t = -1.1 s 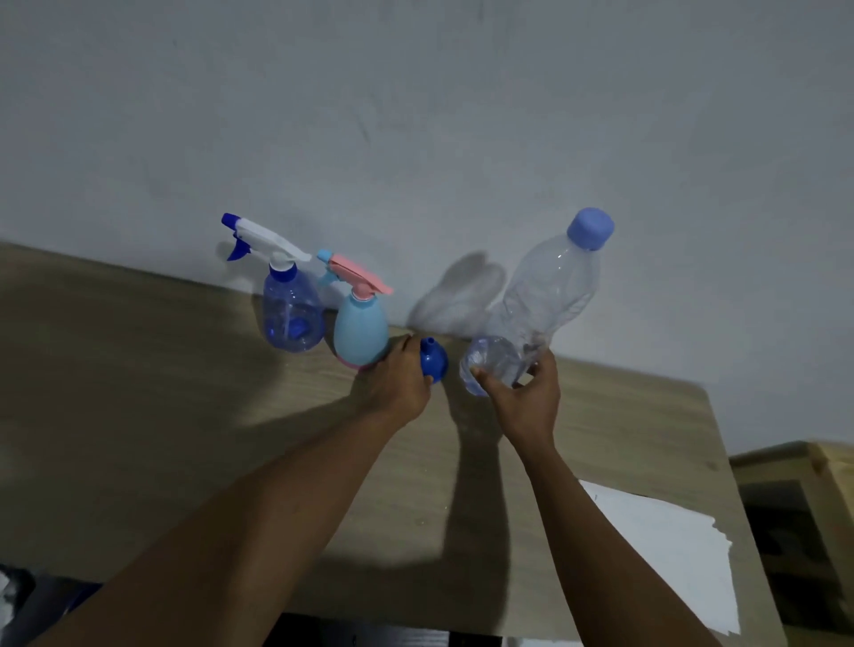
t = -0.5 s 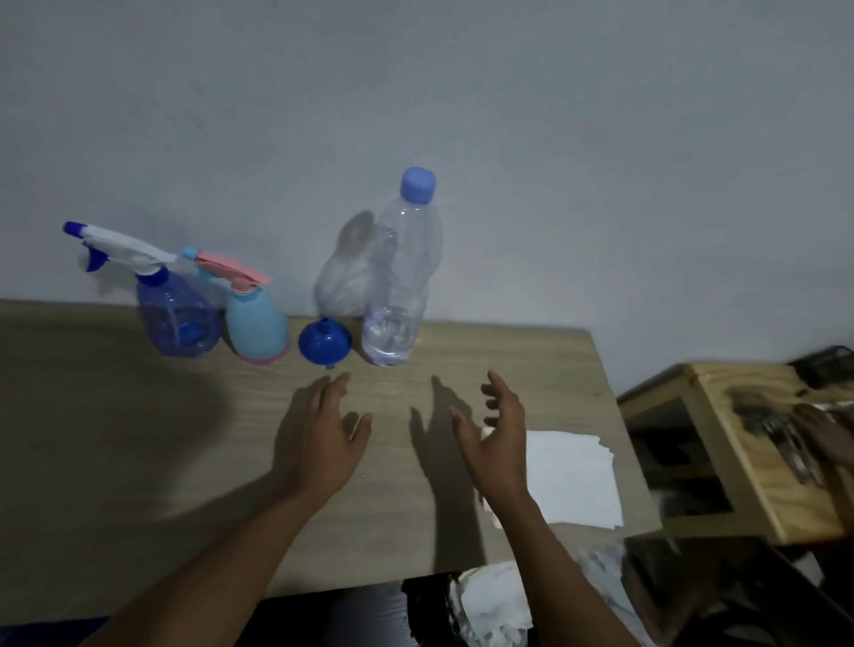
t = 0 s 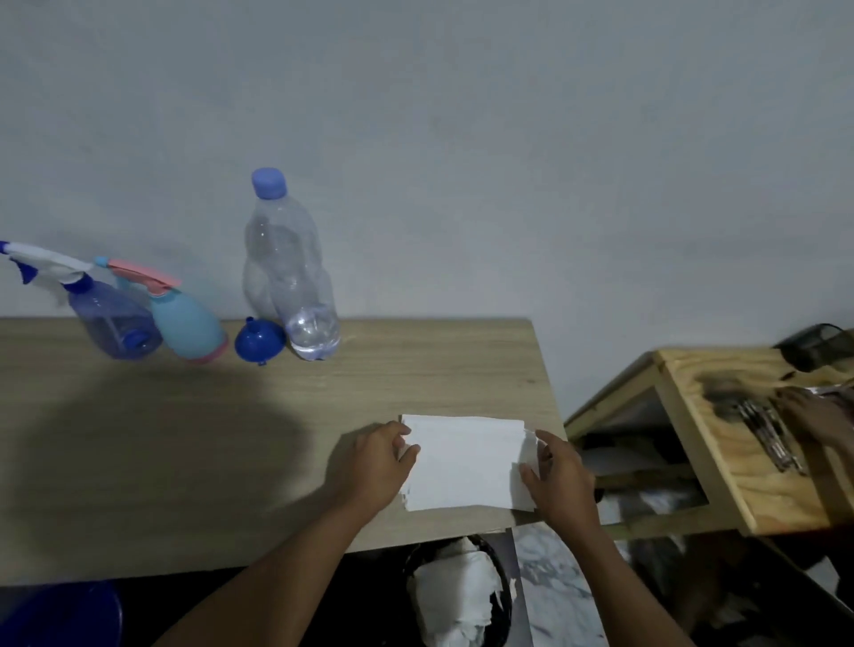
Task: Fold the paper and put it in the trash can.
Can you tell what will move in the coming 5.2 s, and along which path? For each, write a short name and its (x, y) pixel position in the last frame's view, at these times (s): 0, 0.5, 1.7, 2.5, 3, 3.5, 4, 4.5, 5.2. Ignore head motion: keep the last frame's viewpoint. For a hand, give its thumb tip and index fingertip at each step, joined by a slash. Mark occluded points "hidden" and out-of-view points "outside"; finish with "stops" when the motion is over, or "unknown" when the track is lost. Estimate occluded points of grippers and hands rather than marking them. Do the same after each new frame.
white paper sheet: (466, 462) (471, 461) (485, 454) (452, 465) (251, 479) (15, 470) outside (29, 442) (173, 421)
left hand: (416, 443)/(407, 430) (422, 442)/(412, 432) (440, 450)/(438, 450) (380, 458)/(391, 447) (177, 510)/(179, 468) outside outside (16, 468)/outside (164, 439)/(149, 410)
right hand: (521, 467)/(534, 434) (522, 470)/(534, 431) (540, 454)/(532, 452) (515, 444)/(501, 436) (317, 464)/(305, 415) (87, 448)/(78, 403) (66, 419)/(77, 389) (34, 445)/(46, 401) (182, 424)/(187, 383)

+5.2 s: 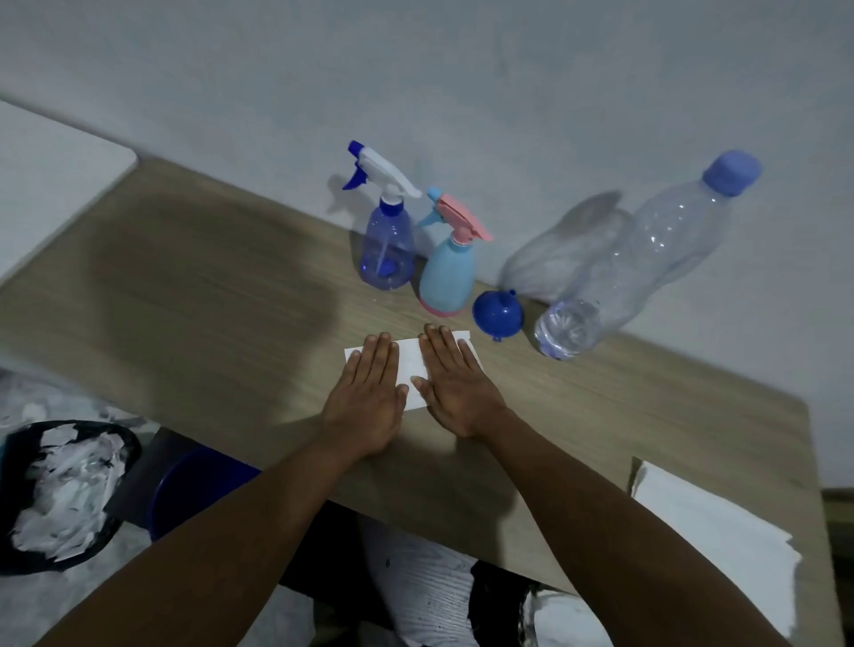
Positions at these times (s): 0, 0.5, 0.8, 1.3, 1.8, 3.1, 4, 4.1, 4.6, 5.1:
white paper sheet: (410, 370) (473, 391) (526, 412) (554, 474) (516, 532) (317, 333) (325, 410) (345, 429) outside outside
left hand: (401, 386)/(387, 348) (466, 412)/(450, 370) (521, 430)/(508, 381) (547, 492)/(542, 434) (492, 547)/(491, 491) (299, 349)/(297, 309) (277, 414)/(288, 402) (294, 432)/(299, 428) (476, 646)/(478, 635) outside
right hand: (418, 377)/(427, 335) (484, 402)/(491, 358) (536, 423)/(546, 381) (556, 487)/(578, 446) (525, 553)/(537, 494) (321, 339)/(336, 301) (386, 417)/(373, 412) (406, 432)/(396, 431) outside outside

